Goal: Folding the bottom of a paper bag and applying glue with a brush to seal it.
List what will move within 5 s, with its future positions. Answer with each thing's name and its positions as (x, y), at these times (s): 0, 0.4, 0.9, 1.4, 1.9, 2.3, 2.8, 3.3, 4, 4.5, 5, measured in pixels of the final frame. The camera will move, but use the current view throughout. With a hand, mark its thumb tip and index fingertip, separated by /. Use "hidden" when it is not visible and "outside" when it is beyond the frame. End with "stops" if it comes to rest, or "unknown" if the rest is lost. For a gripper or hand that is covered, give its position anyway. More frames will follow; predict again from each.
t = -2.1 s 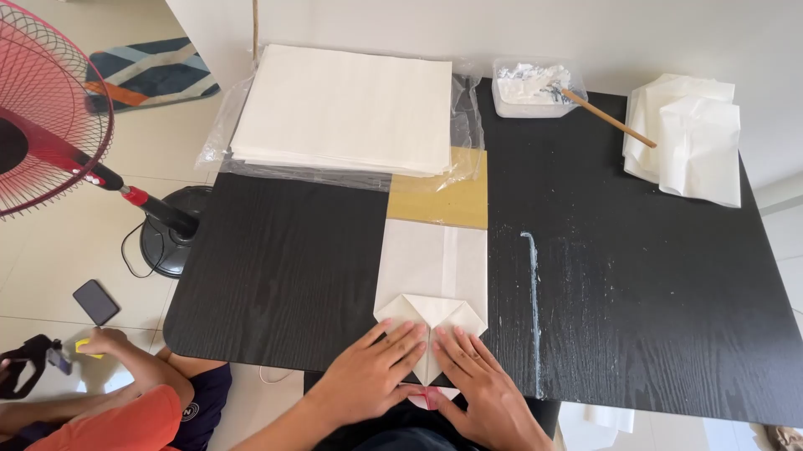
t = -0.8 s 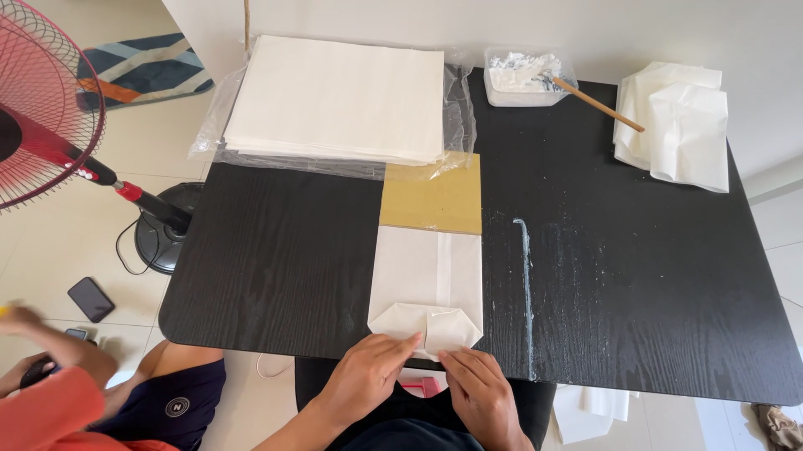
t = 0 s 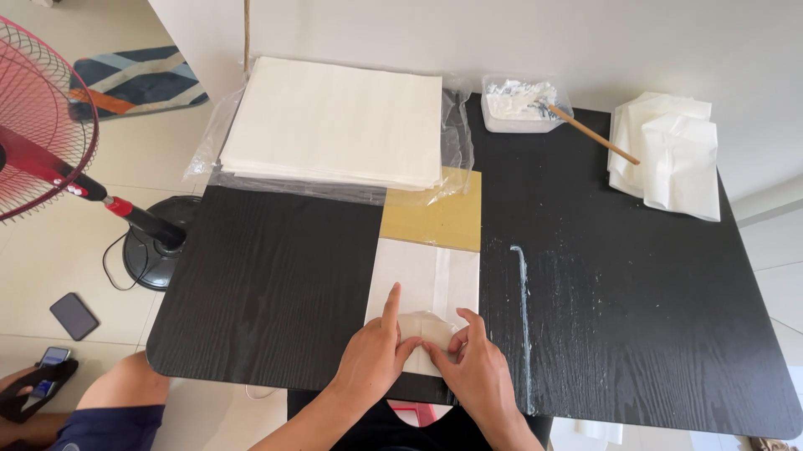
white paper bag: (424, 303) (432, 294) (442, 278) (443, 270) (443, 266) (445, 263) (446, 271) (446, 277) stops
wooden glue brush: (590, 133) (590, 133) (600, 120) (602, 101) (598, 96) (610, 93) (645, 83) (593, 104) (588, 101) (600, 103) (649, 86)
left hand: (419, 342)/(399, 286) (435, 323)/(406, 269) (457, 313)/(410, 243) (451, 304)/(405, 234) (445, 304)/(420, 230) (446, 298)/(433, 240) (436, 293)/(426, 289) (434, 288)/(421, 288) stops
right hand: (427, 346)/(458, 314) (532, 231)/(553, 221) (592, 112)/(583, 111) (591, 100)/(581, 105) (587, 96)/(579, 103) (604, 89)/(594, 98) (674, 72)/(646, 86) (582, 102)/(582, 97) (585, 107)/(578, 109) (597, 109)/(589, 109) (668, 79)/(642, 93)

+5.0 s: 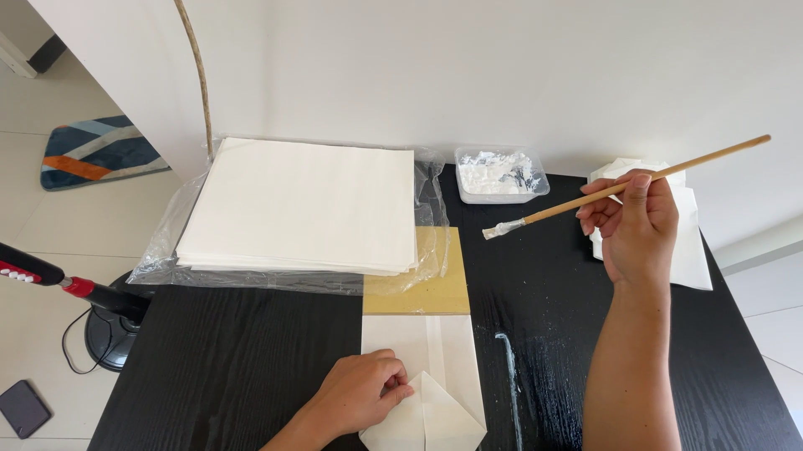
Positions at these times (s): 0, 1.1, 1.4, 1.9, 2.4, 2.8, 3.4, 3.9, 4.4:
white paper bag: (424, 381) (419, 400) stops
wooden glue brush: (625, 187) (517, 333) (506, 335) (513, 331) (546, 344) (535, 348) (548, 356) (557, 395) (605, 421)
left hand: (410, 390)/(398, 391) (396, 394)/(398, 398) (397, 395)/(399, 397) (397, 402)/(397, 405) (397, 399)/(395, 404) (400, 402)/(397, 407) (397, 401)/(396, 404) (404, 398)/(395, 403) (404, 398)/(392, 406)
right hand: (643, 174)/(618, 187) (491, 352)/(483, 349) (481, 355)/(471, 350) (485, 346)/(478, 344) (506, 355)/(498, 353) (496, 358)/(489, 354) (509, 362)/(500, 358) (522, 393)/(518, 393) (564, 406)/(562, 406)

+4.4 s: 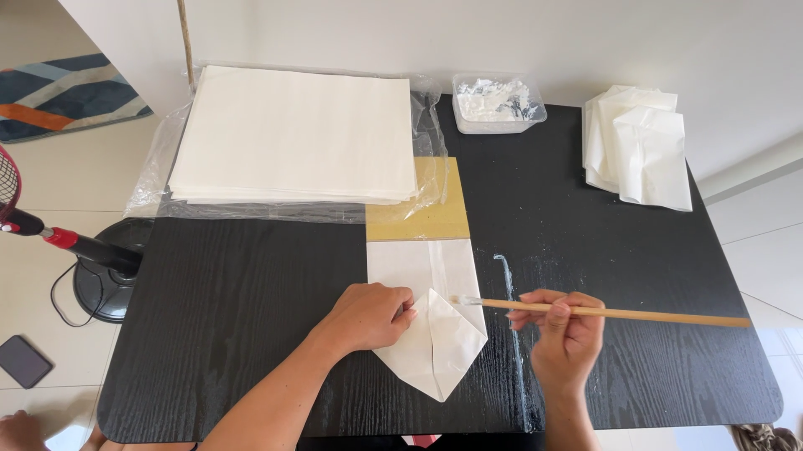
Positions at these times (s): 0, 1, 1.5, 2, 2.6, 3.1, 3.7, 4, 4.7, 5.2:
wooden glue brush: (598, 312) (560, 319) (588, 332) (547, 327) (547, 320) (553, 368) (463, 388) (496, 386) (500, 385) (489, 381)
left hand: (411, 312)/(399, 321) (412, 305)/(391, 322) (411, 305)/(391, 321) (408, 306)/(393, 322) (408, 307)/(390, 322) (414, 294)/(379, 314) (396, 257)/(408, 320) (401, 261)/(407, 324) (398, 257)/(409, 319) (402, 261)/(418, 308)
right hand: (561, 303)/(559, 304) (529, 311)/(524, 308) (554, 321)/(548, 317) (498, 322)/(502, 316) (493, 315)/(496, 309) (505, 346)/(506, 339) (451, 387)/(444, 380) (477, 377)/(478, 371) (504, 397)/(497, 387) (470, 376)/(468, 367)

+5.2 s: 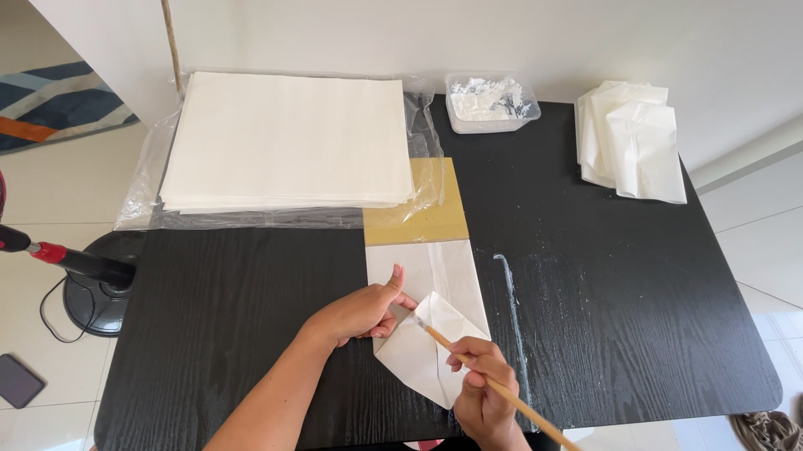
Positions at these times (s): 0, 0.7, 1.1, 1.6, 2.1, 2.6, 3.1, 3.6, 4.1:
wooden glue brush: (494, 383) (502, 386) (494, 381) (512, 381) (523, 382) (521, 379) (508, 382) (525, 382) (517, 385)
right hand: (475, 378)/(472, 369) (490, 384)/(485, 375) (476, 374)/(474, 364) (493, 372)/(486, 364) (514, 373)/(508, 368) (507, 370)/(505, 364) (497, 379)/(489, 369) (513, 377)/(509, 370) (501, 378)/(499, 368)

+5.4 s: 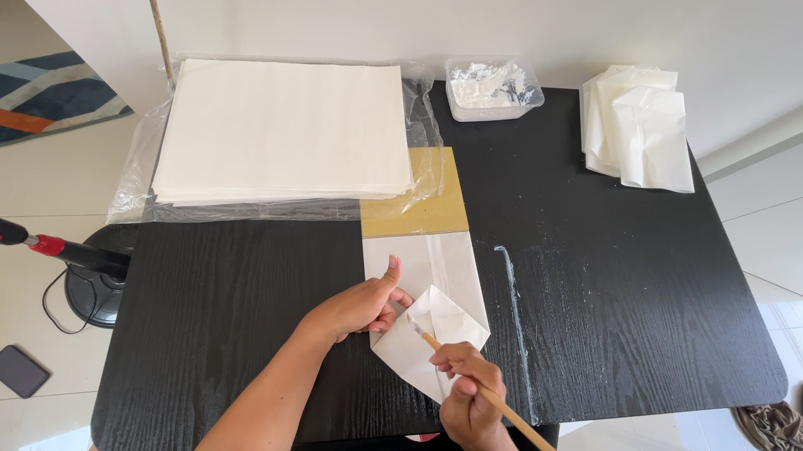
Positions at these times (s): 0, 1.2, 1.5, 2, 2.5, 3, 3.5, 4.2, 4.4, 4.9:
wooden glue brush: (479, 386) (457, 384) (471, 386) (478, 386) (485, 383) (500, 369) (508, 380) (494, 385) (470, 390) (499, 386)
right hand: (466, 383)/(457, 371) (443, 383)/(436, 373) (470, 396)/(454, 379) (457, 375)/(447, 362) (476, 379)/(460, 367) (491, 360)/(476, 349) (493, 375)/(482, 358) (481, 383)/(470, 366) (456, 384)/(444, 371) (486, 380)/(474, 366)

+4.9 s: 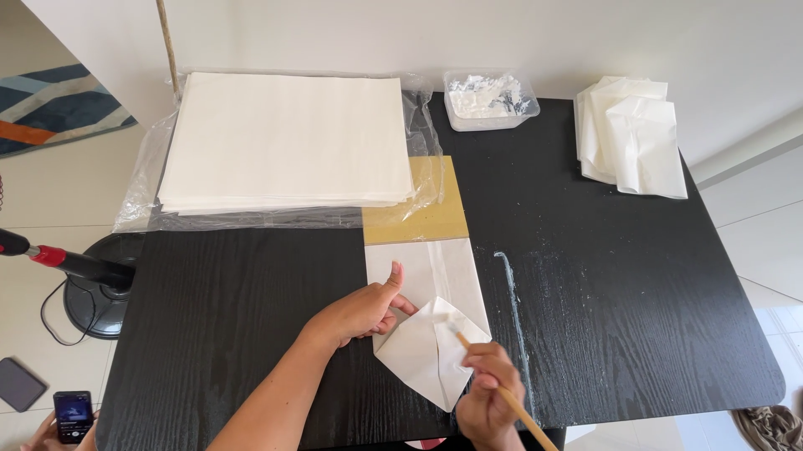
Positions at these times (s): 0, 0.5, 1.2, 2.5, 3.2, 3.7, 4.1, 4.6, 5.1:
white paper bag: (429, 321) (429, 321) (429, 321) (430, 321) (431, 319) (430, 302) (431, 299) (429, 323) (428, 324)
wooden glue brush: (499, 387) (514, 387) (482, 389) (500, 383) (630, 277) (553, 106) (508, 128) (507, 139) (507, 139)
left hand: (399, 261)/(418, 317) (399, 261)/(417, 318) (400, 263)/(421, 315) (403, 266)/(431, 307) (432, 307)/(431, 310) (420, 347)/(420, 304) (415, 343)/(413, 312) (417, 349)/(408, 314) (408, 338)/(407, 323)
right hand: (487, 381)/(474, 368) (499, 378)/(487, 368) (471, 383)/(454, 371) (500, 379)/(482, 368) (575, 248)/(563, 236) (522, 96)/(523, 92) (486, 118)/(489, 109) (483, 284)/(481, 246) (451, 344)/(443, 310)

